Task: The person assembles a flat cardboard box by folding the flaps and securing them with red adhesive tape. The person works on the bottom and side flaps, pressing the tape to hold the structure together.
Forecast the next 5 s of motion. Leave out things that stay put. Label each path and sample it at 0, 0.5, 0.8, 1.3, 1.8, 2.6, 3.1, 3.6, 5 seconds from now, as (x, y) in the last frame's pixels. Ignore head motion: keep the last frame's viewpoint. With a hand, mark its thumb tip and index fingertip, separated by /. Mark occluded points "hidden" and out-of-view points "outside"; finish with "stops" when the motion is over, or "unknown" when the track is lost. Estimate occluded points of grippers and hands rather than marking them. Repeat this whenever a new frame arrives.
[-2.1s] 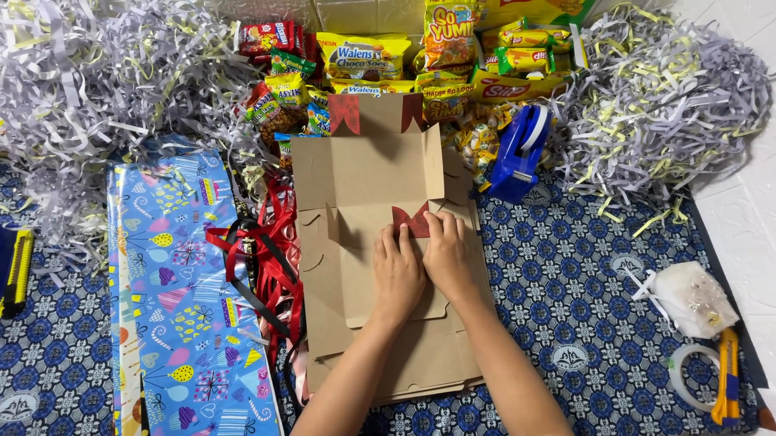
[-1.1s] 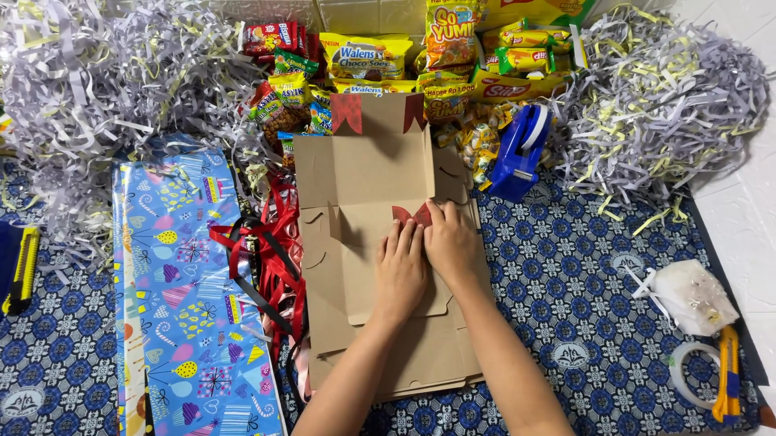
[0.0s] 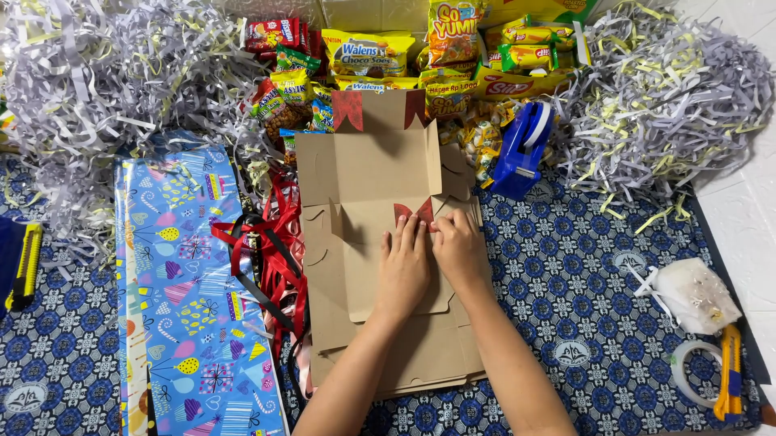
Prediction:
left hand: (416, 256)/(423, 225) (417, 255)/(422, 224) (417, 255)/(423, 225) (417, 254)/(421, 224) (417, 255)/(422, 225) (418, 255)/(422, 225) (416, 256)/(422, 224) (366, 229)/(361, 205) (313, 221)/(316, 206)
right hand: (440, 227)/(438, 233) (441, 229)/(438, 237) (441, 231)/(437, 236) (442, 228)/(431, 218) (439, 230)/(430, 208) (437, 230)/(429, 201) (437, 228)/(429, 200) (438, 208)/(444, 184) (428, 206)/(424, 181)

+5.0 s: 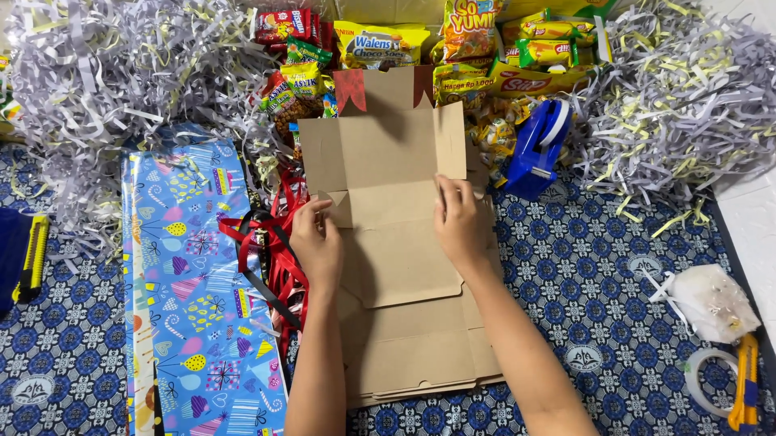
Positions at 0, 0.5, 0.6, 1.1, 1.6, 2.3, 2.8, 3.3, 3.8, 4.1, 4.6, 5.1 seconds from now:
left hand: (323, 218)/(326, 203) (321, 220)/(333, 210) (321, 221)/(334, 211) (328, 221)/(331, 207) (444, 262)/(442, 245) (428, 246)/(428, 236) (428, 246)/(433, 242) (425, 253)/(445, 241) (446, 257)/(448, 239) (448, 261)/(449, 240) (449, 264)/(450, 240) (451, 267)/(449, 239)
right hand: (440, 205)/(437, 180) (421, 245)/(414, 226) (419, 269)/(412, 226) (429, 272)/(425, 227) (471, 254)/(487, 216) (447, 256)/(442, 244) (448, 251)/(449, 232) (456, 250)/(451, 236) (454, 261)/(455, 255) (451, 267)/(456, 264) (454, 275)/(460, 272) (457, 286)/(459, 271)

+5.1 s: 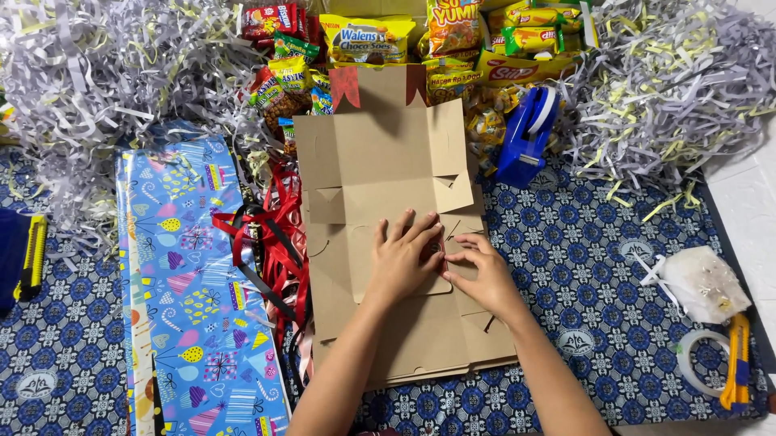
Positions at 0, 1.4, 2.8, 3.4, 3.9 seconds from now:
left hand: (441, 256)/(438, 228) (443, 268)/(438, 229) (440, 261)/(439, 231) (436, 263)/(439, 240) (442, 277)/(437, 238)
right hand: (447, 275)/(449, 260) (451, 246)/(440, 238) (453, 238)/(437, 218) stops

